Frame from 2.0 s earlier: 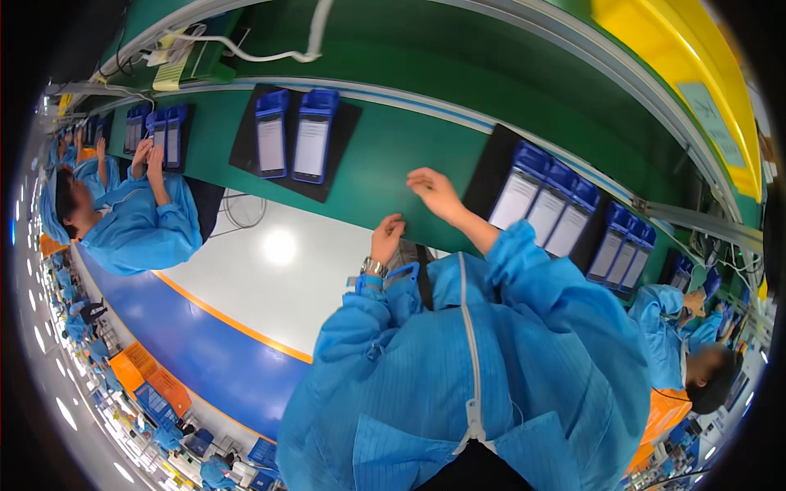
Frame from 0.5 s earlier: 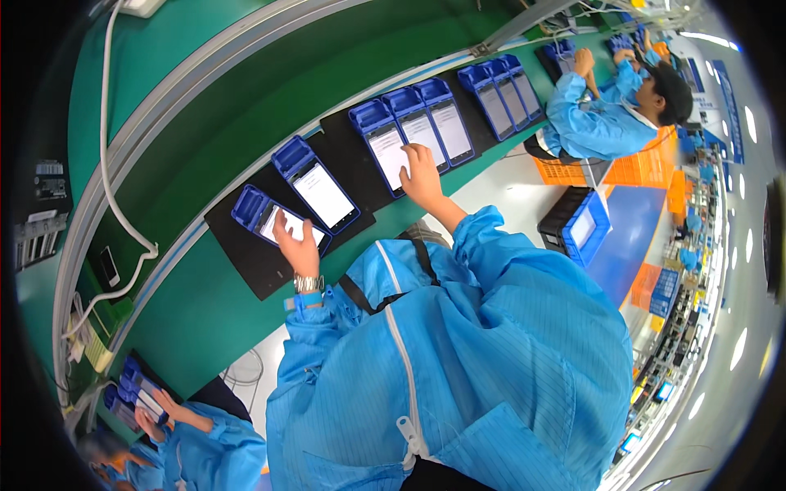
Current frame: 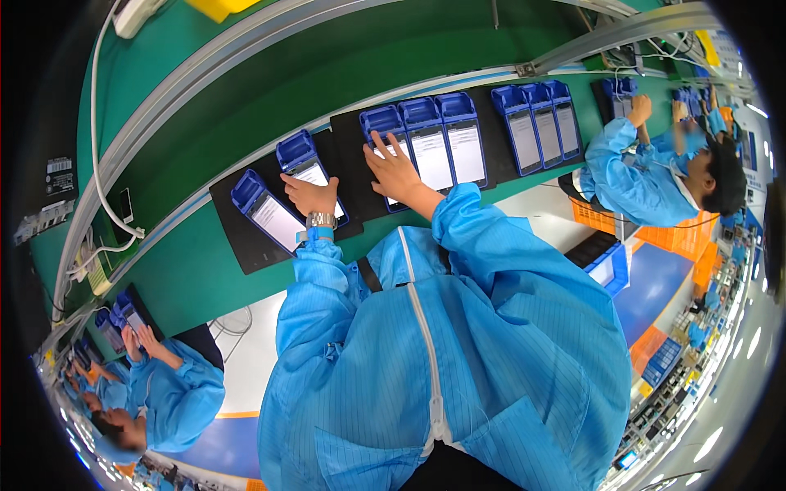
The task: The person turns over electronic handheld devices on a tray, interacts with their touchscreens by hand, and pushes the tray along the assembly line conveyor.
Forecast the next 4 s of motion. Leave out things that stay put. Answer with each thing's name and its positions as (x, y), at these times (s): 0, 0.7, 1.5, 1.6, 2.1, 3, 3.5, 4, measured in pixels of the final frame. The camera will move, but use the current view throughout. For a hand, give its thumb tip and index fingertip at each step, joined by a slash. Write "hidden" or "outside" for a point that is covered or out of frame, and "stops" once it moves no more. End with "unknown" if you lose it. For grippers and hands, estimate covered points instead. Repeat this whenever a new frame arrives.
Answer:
blue handheld terminal: (268, 214) (268, 214) (267, 216) (265, 221) (441, 151) (495, 157) (500, 155) (494, 151)
blue handheld terminal: (309, 179) (353, 171) (361, 167) stops
left hand: (333, 179)/(280, 175) (334, 157)/(334, 147) (278, 203)/(237, 221) (274, 204)/(237, 221) (453, 162)/(408, 134) (508, 157)/(466, 137) (511, 153)/(464, 146) (503, 142)/(458, 139)
right hand: (376, 182)/(369, 154) (433, 155)/(435, 135) (502, 141)/(506, 131) (503, 139)/(510, 121) (503, 137)/(529, 109) (493, 108)/(491, 88) (568, 105)/(572, 111) (567, 117)/(572, 124)

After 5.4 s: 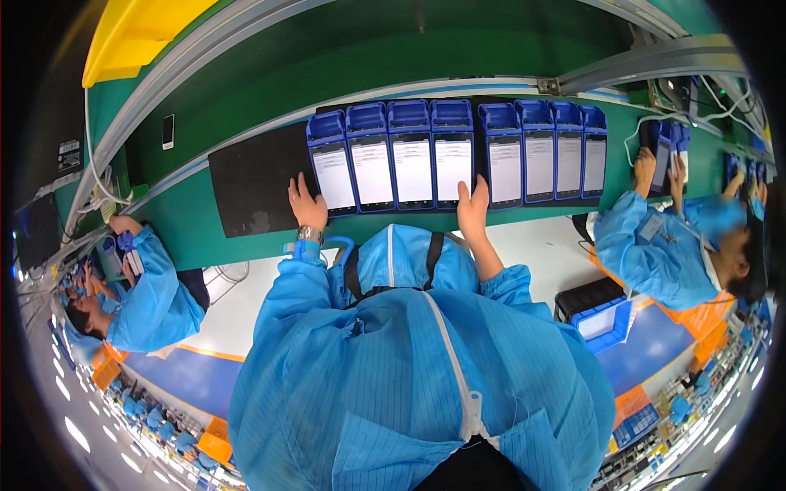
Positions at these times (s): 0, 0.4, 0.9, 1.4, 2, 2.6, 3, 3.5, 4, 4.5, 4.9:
blue handheld terminal: (332, 163) (338, 163) (343, 163) (334, 167) (214, 218) (208, 215) (215, 201) (215, 187) stops
blue handheld terminal: (370, 157) (370, 157) (370, 159) (360, 160) (230, 203) (226, 204) (238, 192) (239, 177) stops
blue handheld terminal: (411, 155) (411, 155) (411, 156) (398, 152) (251, 186) (246, 190) (265, 186) (270, 166) stops
blue handheld terminal: (453, 153) (458, 152) (455, 155) (441, 146) (281, 168) (272, 173) (303, 174) (323, 147) (323, 147) (323, 147) (339, 144)
black mat tray: (264, 182) (258, 185) (229, 198) (229, 198) hidden hidden hidden hidden hidden hidden hidden
black mat tray: (395, 160) (400, 157) (398, 156) (383, 157) (234, 200) (224, 200) (242, 194) (247, 179) (284, 168) (268, 170) (262, 171)
left hand: (317, 196)/(299, 175) (336, 224)/(302, 183) (324, 161)/(327, 158) (307, 159)/(318, 162) (199, 215)/(210, 206) (197, 213)/(208, 205) (202, 192)/(218, 186) (207, 188)/(219, 177) (229, 187)/(244, 188) (227, 191)/(241, 192) (219, 207)/(233, 203)
right hand: (460, 184)/(479, 175) (468, 170)/(488, 172) (490, 160)/(484, 165) (473, 137)/(464, 139) (301, 151)/(303, 160) (281, 161)/(296, 167) (318, 159)/(334, 165) (322, 195)/(328, 188) unknown

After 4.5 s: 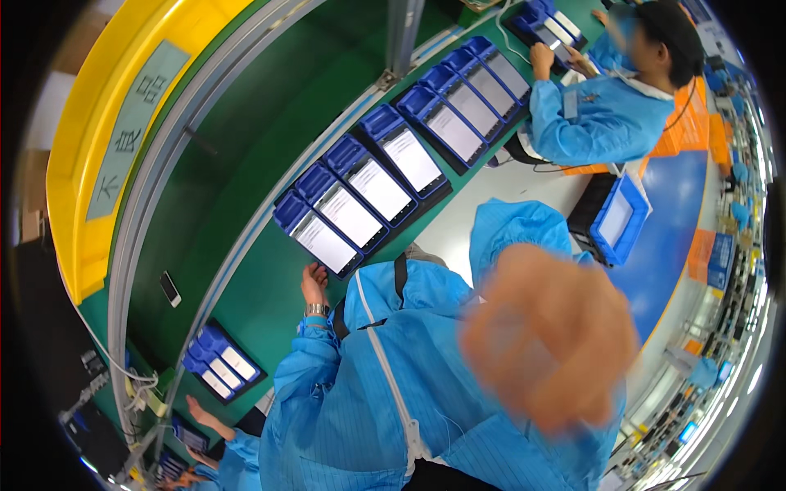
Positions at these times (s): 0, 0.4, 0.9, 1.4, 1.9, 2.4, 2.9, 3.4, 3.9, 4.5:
black mat tray: (224, 362) (224, 362) (224, 362) (226, 355) (229, 356) (261, 316) stops
blue handheld terminal: (208, 376) (208, 376) (208, 376) (208, 367) (212, 368) (243, 323) (230, 337) (236, 350) (241, 344) (239, 343)
blue handheld terminal: (217, 365) (217, 365) (217, 365) (217, 355) (213, 362) (225, 326) stops
blue handheld terminal: (230, 352) (230, 352) (230, 352) (242, 333) (248, 332) (290, 264) (289, 263) (286, 262) (293, 259) (285, 282)
left hand: (305, 264)/(317, 261) (306, 280)/(315, 273) (299, 322)/(304, 314) (212, 385)/(208, 385) (205, 376)/(207, 377) (258, 331)/(228, 331) (251, 338)/(219, 340) (230, 356)/(236, 336) (231, 349)/(236, 339) (229, 344)/(235, 337)
right hand: (574, 394)/(544, 381) (373, 123)/(383, 99) (318, 160)/(323, 138) (233, 330)/(241, 324) (229, 328)/(240, 321) (285, 292)/(280, 255) (280, 288)/(276, 248) (275, 290)/(268, 246) (277, 250)/(272, 258) (268, 283)/(269, 277)

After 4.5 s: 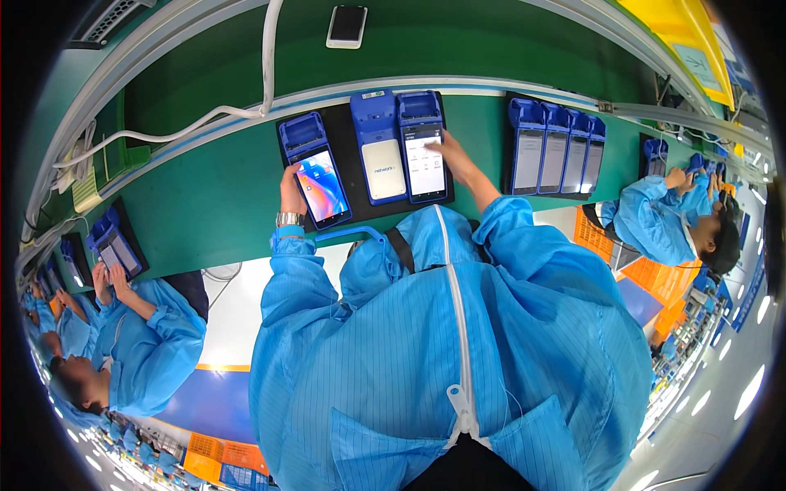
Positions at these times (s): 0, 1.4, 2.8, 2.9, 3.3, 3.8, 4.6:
left hand: (297, 164)/(310, 161) (394, 157)/(357, 133) (332, 168)/(321, 151) (350, 167)/(335, 148) (380, 196)/(357, 159) (369, 157)/(361, 152) (356, 135)/(372, 141)
right hand: (433, 138)/(424, 132) (448, 132)/(436, 132) stops

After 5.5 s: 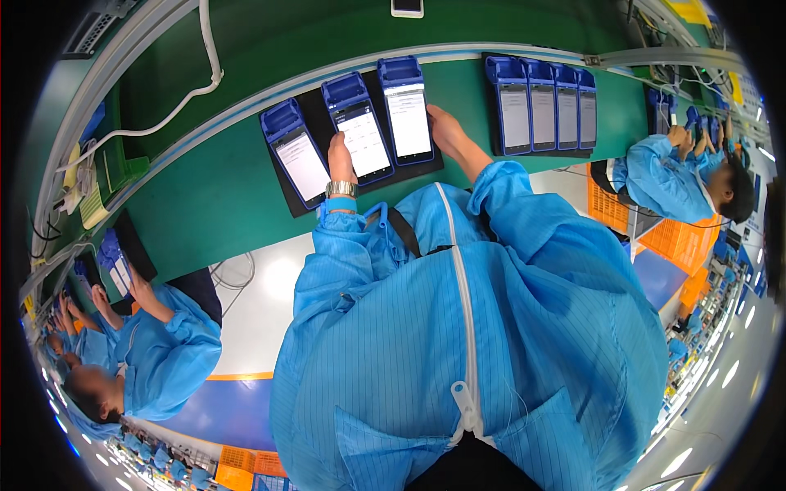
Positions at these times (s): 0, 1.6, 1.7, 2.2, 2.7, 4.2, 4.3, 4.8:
blue handheld terminal: (511, 104) (511, 104) (511, 104) (513, 102) (512, 101) (533, 108) stops
blue handheld terminal: (542, 106) (542, 106) (542, 106) (545, 105) (544, 104) (563, 106) stops
blue handheld terminal: (566, 108) (566, 108) (566, 108) (570, 109) (569, 109) (587, 105) stops
blue handheld terminal: (587, 109) (587, 109) (587, 109) (591, 112) (590, 112) (607, 105) stops
black mat tray: (545, 107) (545, 107) (545, 107) (549, 108) (551, 106) (569, 108) stops
black mat tray: (352, 139) (354, 133) (355, 136) (359, 131) (351, 139) (424, 118) stops
blue handheld terminal: (297, 153) (316, 143) (314, 147) (319, 141) (309, 151) (394, 120) stops
blue handheld terminal: (359, 129) (357, 124) (356, 127) (361, 121) (350, 130) (444, 108) stops
blue handheld terminal: (405, 110) (401, 116) (397, 115) (404, 108) (397, 115) (486, 105) stops
left hand: (341, 132)/(348, 128) (289, 141)/(298, 134) (292, 142)/(304, 135) (278, 148)/(270, 142) (280, 161)/(260, 158) (341, 187)/(347, 183) (340, 184)/(346, 182) (340, 179)/(345, 182)
right hand: (427, 105)/(413, 103) (420, 108)/(411, 104) (430, 117)/(422, 113) (484, 122)/(486, 109) (487, 126)/(487, 118) (678, 392)/(683, 401) (688, 407)/(686, 418) (710, 352)/(695, 350)

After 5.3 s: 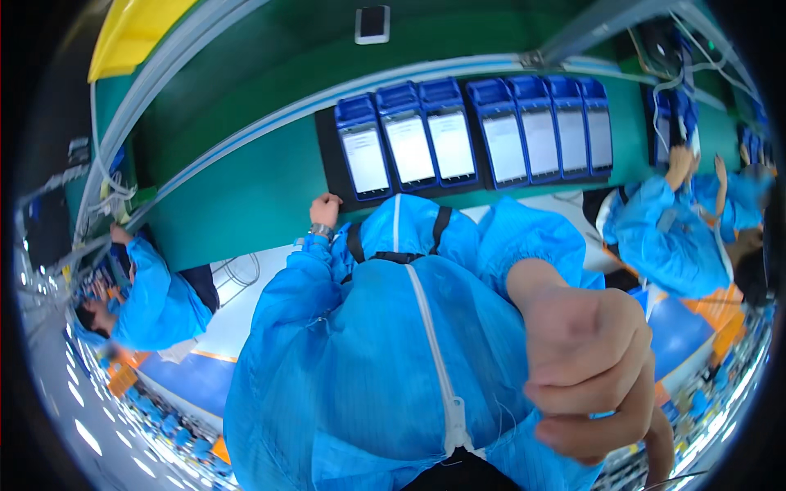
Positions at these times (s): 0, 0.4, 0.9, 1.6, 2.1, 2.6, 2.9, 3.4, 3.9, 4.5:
left hand: (336, 195)/(341, 197) (341, 199)/(344, 198) (343, 200)/(346, 200) (326, 200)/(333, 201) (318, 214)/(326, 212) (289, 278)/(298, 273) (289, 289)/(299, 284) (288, 272)/(302, 274) (277, 271)/(280, 272) (272, 296)/(268, 314)
right hand: (590, 459)/(600, 486) outside outside (401, 75)/(404, 67) (358, 224)/(357, 217) (435, 280)/(436, 278) (436, 289)/(430, 289) (431, 272)/(427, 276) (422, 261)/(430, 267) (422, 312)/(424, 330)

